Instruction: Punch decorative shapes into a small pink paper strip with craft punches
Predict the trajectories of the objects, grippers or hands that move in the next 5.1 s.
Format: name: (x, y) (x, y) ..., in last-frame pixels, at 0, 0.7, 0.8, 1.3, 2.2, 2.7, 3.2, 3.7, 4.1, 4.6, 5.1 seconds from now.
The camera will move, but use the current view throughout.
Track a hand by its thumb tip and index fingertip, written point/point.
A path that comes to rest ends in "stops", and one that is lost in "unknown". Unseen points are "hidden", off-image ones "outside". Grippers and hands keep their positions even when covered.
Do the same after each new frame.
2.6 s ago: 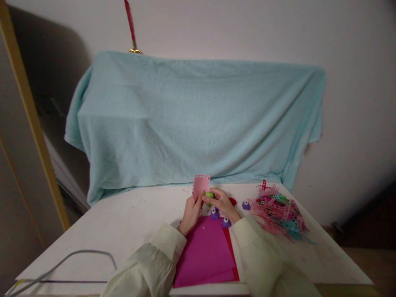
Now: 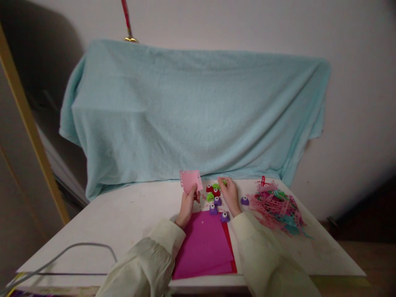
small pink paper strip: (191, 181) (191, 180) (191, 180) (191, 181) (186, 186) (190, 184) (189, 186) (189, 185) (179, 185) (184, 181) (180, 181)
green craft punch: (210, 197) (210, 197) (210, 197) (210, 197) (203, 182) (193, 192) (209, 182) (206, 183) (206, 186) (208, 190) (208, 186)
left hand: (196, 185)/(199, 197) (196, 186)/(198, 198) (196, 186)/(198, 198) (195, 186)/(199, 198) (192, 185)/(197, 180) (194, 185)/(201, 179) (193, 185)/(199, 178) (193, 185)/(199, 178) (187, 184)/(192, 179) (192, 185)/(194, 183) (189, 185)/(190, 185)
right hand: (221, 180)/(221, 182) (221, 185)/(223, 180) (220, 186)/(223, 183) (209, 190)/(211, 189) (207, 184)/(207, 177) (197, 193)/(196, 188) (213, 180)/(209, 180) (211, 182)/(207, 178) (204, 189)/(206, 182) (208, 194)/(207, 189) (207, 190)/(207, 184)

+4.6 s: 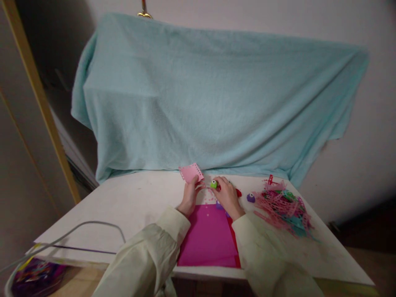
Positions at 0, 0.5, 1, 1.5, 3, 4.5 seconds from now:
small pink paper strip: (191, 173) (187, 173) (187, 174) (189, 174) (203, 175) (208, 177)
green craft punch: (214, 184) (214, 180) (209, 178) (208, 180) hidden hidden
red craft punch: hidden hidden hidden (215, 181) (223, 179) (223, 186)
left hand: (198, 178)/(200, 176) (196, 178)/(197, 177) (195, 177)/(198, 178) (198, 177)/(200, 180) (210, 182)/(211, 189) (215, 185)/(214, 194)
right hand: (214, 188)/(214, 183) (213, 184)/(214, 178) (207, 183)/(208, 174) (213, 186)/(216, 180) (223, 182)/(223, 176) (223, 181)/(221, 184)

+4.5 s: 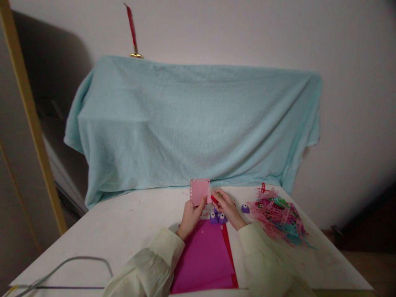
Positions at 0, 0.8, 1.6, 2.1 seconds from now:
right hand: (215, 194)/(213, 197) (209, 201)/(209, 202) stops

